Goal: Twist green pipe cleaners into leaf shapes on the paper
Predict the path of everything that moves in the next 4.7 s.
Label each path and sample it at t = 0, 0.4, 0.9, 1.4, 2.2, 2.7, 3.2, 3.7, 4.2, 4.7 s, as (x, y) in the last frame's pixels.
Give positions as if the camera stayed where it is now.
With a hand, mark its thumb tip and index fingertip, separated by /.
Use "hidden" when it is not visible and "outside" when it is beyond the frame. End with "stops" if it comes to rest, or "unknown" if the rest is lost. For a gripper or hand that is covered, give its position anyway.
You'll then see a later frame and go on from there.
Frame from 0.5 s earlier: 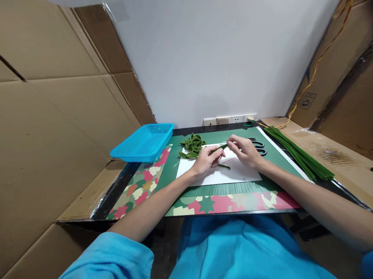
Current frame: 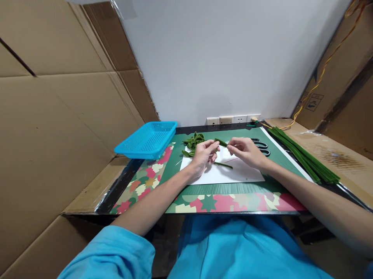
left hand: (223, 141)/(219, 149) (227, 145)/(222, 147) (226, 144)/(222, 148) (227, 145)/(222, 148) (229, 147)/(224, 152) (227, 145)/(220, 147) (231, 150)/(224, 150) (232, 150)/(224, 151) (231, 150)/(226, 151) (229, 150)/(229, 153)

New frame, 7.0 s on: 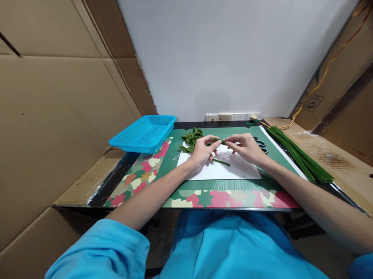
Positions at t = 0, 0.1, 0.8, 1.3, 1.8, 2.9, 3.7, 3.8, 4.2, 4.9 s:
green pipe cleaner leaf: (222, 143) (222, 143) (223, 147) (223, 147) (224, 147) (225, 150) (222, 148) (222, 148) (218, 160) (221, 153)
left hand: (225, 141)/(221, 141) (226, 142)/(221, 142) (225, 144)/(223, 144) (228, 149)/(220, 142) (226, 144)/(225, 144) (227, 145)/(221, 146) (224, 142)/(216, 143) (224, 142)/(216, 143) (223, 144)/(217, 143) (222, 149)/(222, 154)
right hand: (225, 144)/(223, 146) (226, 146)/(223, 145) (226, 150)/(224, 149) (228, 152)/(224, 151) (226, 148)/(224, 149) (226, 150)/(224, 151) (223, 151)/(223, 150) (223, 149)/(224, 149) (221, 150)/(223, 150) (224, 151)/(225, 153)

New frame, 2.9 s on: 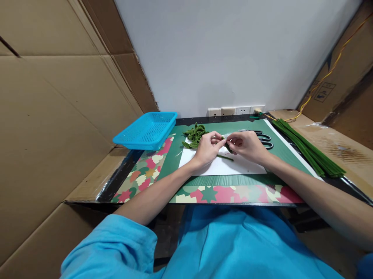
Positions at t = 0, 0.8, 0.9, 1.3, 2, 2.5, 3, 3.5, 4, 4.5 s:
green pipe cleaner leaf: (227, 145) (225, 143) (225, 143) (221, 155) (223, 147) (228, 143) (230, 139) (230, 141) (230, 139) (227, 143)
left hand: (230, 140)/(224, 141) (226, 137)/(218, 138) (227, 136)/(218, 138) (225, 138)/(219, 138) (224, 144)/(225, 149) (232, 146)/(227, 148) (233, 146)/(224, 147) (236, 147)/(227, 149) (235, 145)/(226, 145) (232, 138)/(231, 147)
right hand: (228, 145)/(226, 146) (225, 146)/(226, 145) (226, 144)/(227, 144) (224, 145)/(226, 145) (227, 146)/(228, 148) (227, 136)/(228, 136) (224, 142)/(235, 148) (231, 133)/(234, 142) (231, 131)/(238, 142) (229, 134)/(235, 145)

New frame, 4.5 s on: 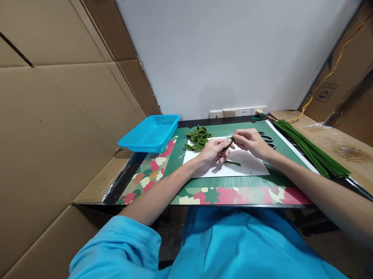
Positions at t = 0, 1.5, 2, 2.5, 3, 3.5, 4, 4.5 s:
green pipe cleaner leaf: (229, 144) (231, 144) (229, 136) (233, 138) (231, 137) (230, 137) stops
left hand: (235, 139)/(233, 148) (234, 142)/(228, 148) (227, 134)/(221, 143) (235, 145)/(230, 143) (236, 143)/(229, 143) (234, 139)/(227, 141) (235, 142)/(227, 142) (233, 139)/(226, 141)

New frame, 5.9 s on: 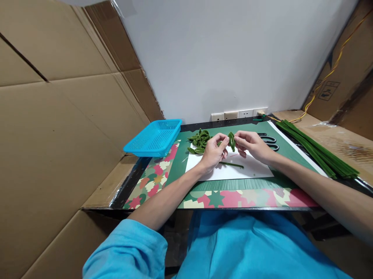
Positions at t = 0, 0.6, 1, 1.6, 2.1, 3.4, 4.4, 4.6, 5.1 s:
left hand: (233, 138)/(229, 142) (237, 144)/(229, 143) (235, 142)/(227, 140) (234, 144)/(226, 141) (236, 146)/(227, 141) (231, 139)/(227, 140) (231, 137)/(229, 149) (237, 145)/(232, 152) (243, 153)/(239, 154)
right hand: (233, 138)/(237, 146) (230, 145)/(236, 148) (230, 145)/(233, 147) (229, 148)/(230, 149) (230, 151)/(231, 150) (234, 144)/(234, 150) (239, 140)/(234, 138) (239, 139)/(233, 142) (239, 145)/(228, 141)

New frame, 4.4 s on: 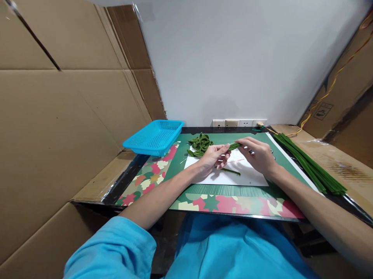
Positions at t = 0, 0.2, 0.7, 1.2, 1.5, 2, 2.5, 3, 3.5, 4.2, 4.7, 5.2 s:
green pipe cleaner leaf: (234, 146) (236, 148) (235, 152) (232, 148) (231, 148) (232, 149) (233, 148) (233, 147) (231, 152) (230, 154) (233, 153) (233, 144)
left hand: (232, 144)/(229, 155) (238, 151)/(231, 158) (242, 160)/(237, 160) (240, 154)/(229, 158) (241, 154)/(229, 157) (242, 157)/(231, 160) (242, 155)/(232, 158) (237, 149)/(233, 151) (237, 149)/(232, 148) (236, 151)/(232, 146) (236, 148)/(231, 147) (231, 144)/(225, 147)
right hand: (239, 147)/(234, 145) (239, 146)/(233, 148) (238, 152)/(228, 148) (236, 145)/(232, 146) (231, 149)/(232, 150) (233, 150)/(232, 140) (235, 149)/(232, 142) (235, 149)/(232, 142) (234, 154)/(227, 145) (235, 154)/(229, 148) (234, 152)/(230, 147) (237, 144)/(236, 139)

